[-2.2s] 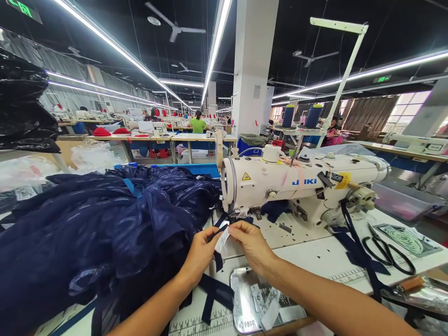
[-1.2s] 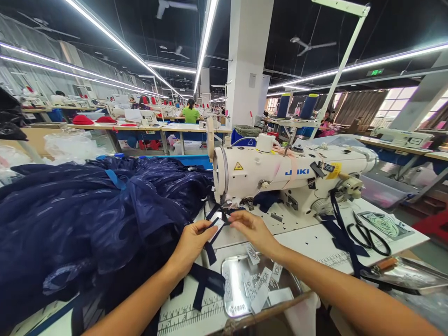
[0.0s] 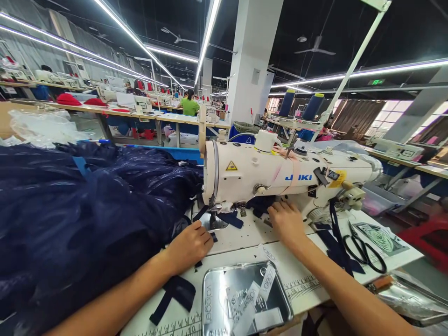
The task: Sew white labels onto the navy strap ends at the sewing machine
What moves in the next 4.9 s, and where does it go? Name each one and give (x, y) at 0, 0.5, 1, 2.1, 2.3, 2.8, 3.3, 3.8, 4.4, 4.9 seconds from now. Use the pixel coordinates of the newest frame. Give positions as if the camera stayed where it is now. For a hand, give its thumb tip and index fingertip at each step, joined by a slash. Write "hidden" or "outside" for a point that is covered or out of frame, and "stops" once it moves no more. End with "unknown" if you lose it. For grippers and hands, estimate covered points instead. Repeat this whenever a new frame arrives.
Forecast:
small navy fabric tab: (231, 219) (231, 219) (231, 219) (231, 219) (231, 219) (231, 219) (231, 219) (231, 219) (234, 224) (224, 235)
left hand: (209, 237)/(206, 243) (211, 243)/(208, 248) (212, 242)/(209, 250) (208, 239)/(207, 251) (210, 241)/(206, 253) (211, 241)/(207, 253) (211, 242)/(207, 253) (212, 243)/(206, 255) (212, 245)/(208, 251) (211, 244)/(207, 251)
right hand: (275, 212)/(269, 218) (244, 235)/(240, 231) (240, 234)/(240, 242) (249, 205)/(246, 206) (248, 203)/(247, 208) (241, 206)/(241, 205) (261, 218)/(260, 216) (271, 209)/(265, 212) (242, 236)/(239, 233) (227, 236)/(229, 241)

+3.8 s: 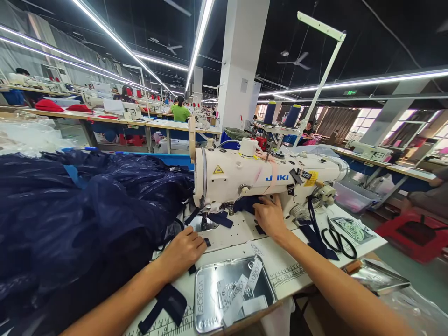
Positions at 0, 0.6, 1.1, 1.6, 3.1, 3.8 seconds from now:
white fabric label: hidden hidden (205, 237) (201, 234) (197, 221) (196, 221)
navy garment strap: (207, 243) (207, 242) (205, 242) (206, 240) (206, 232) (207, 229)
small navy fabric tab: (221, 219) (223, 224) (215, 234) (210, 237) (205, 222) (205, 222)
left hand: (203, 242)/(197, 254) (203, 245)/(200, 250) (202, 244)/(199, 250) (203, 242)/(202, 247) (206, 241)/(208, 244) (204, 240)/(207, 242)
right hand: (258, 209)/(253, 212) (232, 235)/(229, 233) (218, 236)/(219, 241) (212, 234)/(214, 241) (218, 231)/(208, 228) (219, 228)/(208, 227)

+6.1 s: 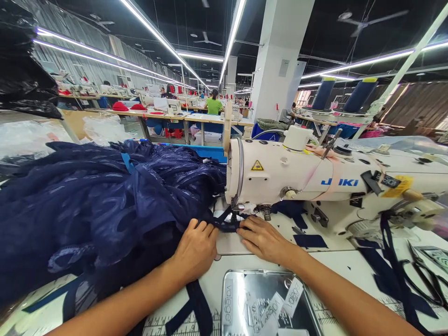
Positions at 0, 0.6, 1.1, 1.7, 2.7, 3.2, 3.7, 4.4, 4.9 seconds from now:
navy garment strap: (221, 225) (222, 224) (230, 217) (229, 215) (232, 216) (232, 218) (231, 220) (228, 210) (228, 210)
small navy fabric tab: (232, 227) (232, 225) (235, 220) (234, 219) (242, 220) (239, 222) (237, 220) (246, 220) (246, 220)
left hand: (213, 243)/(216, 241) (219, 237)/(224, 234) (223, 237)/(236, 230) (219, 231)/(235, 225) (226, 219)/(229, 214) (226, 218)/(228, 215) stops
right hand: (243, 240)/(238, 236) (243, 240)/(237, 235) (242, 237)/(236, 230) (241, 235)/(235, 223) (256, 230)/(251, 235) (251, 233)/(247, 239) (248, 233)/(244, 237) (259, 224)/(257, 227) (259, 226)/(255, 228)

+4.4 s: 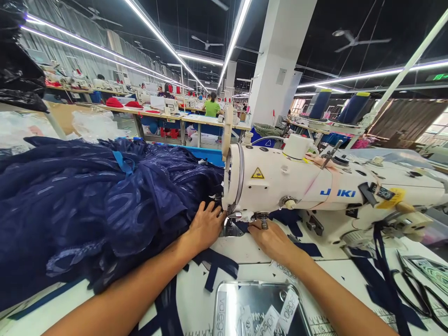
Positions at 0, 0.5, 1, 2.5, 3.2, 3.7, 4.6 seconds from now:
left hand: (220, 223)/(223, 221) (220, 222)/(224, 220) (218, 227)/(228, 222) (202, 208)/(207, 217) (213, 165)/(222, 167) (222, 163)/(224, 167) (192, 139)/(203, 134)
right hand: (255, 231)/(253, 235) (255, 234)/(252, 236) (255, 231)/(253, 236) (258, 233)/(244, 227) (259, 233)/(241, 222) stops

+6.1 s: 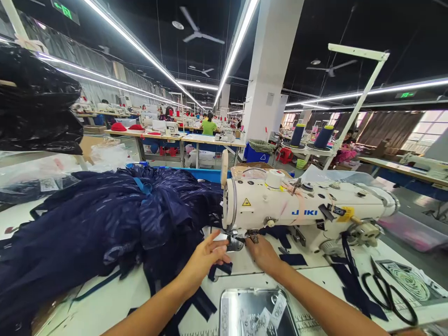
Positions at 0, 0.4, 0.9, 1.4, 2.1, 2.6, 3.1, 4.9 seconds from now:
left hand: (227, 246)/(227, 236) (234, 180)/(239, 181) (230, 214)/(232, 214) (222, 235)/(230, 227) (226, 291)/(237, 280) (239, 272)/(235, 281) (251, 261)/(245, 250) (229, 236)/(231, 235)
right hand: (251, 244)/(243, 239) (249, 244)/(243, 243) (249, 246)/(239, 241) (254, 248)/(243, 244) (254, 251)/(243, 250) (238, 245)/(240, 254) (242, 258)/(242, 263) (231, 235)/(228, 237)

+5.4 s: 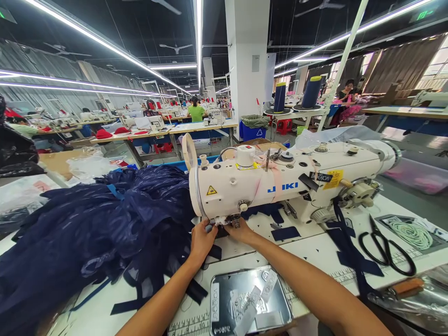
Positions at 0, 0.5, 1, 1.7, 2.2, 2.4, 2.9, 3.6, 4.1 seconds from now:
large black scissors: (384, 248) (384, 248) (384, 248) (384, 248) (384, 248) (377, 236) (426, 258) (253, 295) (329, 286)
left hand: (214, 225)/(217, 224) (215, 225)/(217, 226) (222, 248)/(226, 248) (224, 238)/(228, 242) (225, 244)/(230, 244) (224, 242)/(228, 240) (218, 242)/(221, 248) (214, 241)/(218, 247) (212, 238)/(215, 242)
right hand: (222, 225)/(218, 226) (221, 224)/(217, 224) (233, 239)/(232, 239) (253, 242)/(255, 245) (361, 255)/(364, 267) (384, 238)/(382, 232) (411, 244)/(424, 260) (237, 269)/(241, 289) (286, 283)/(293, 282)

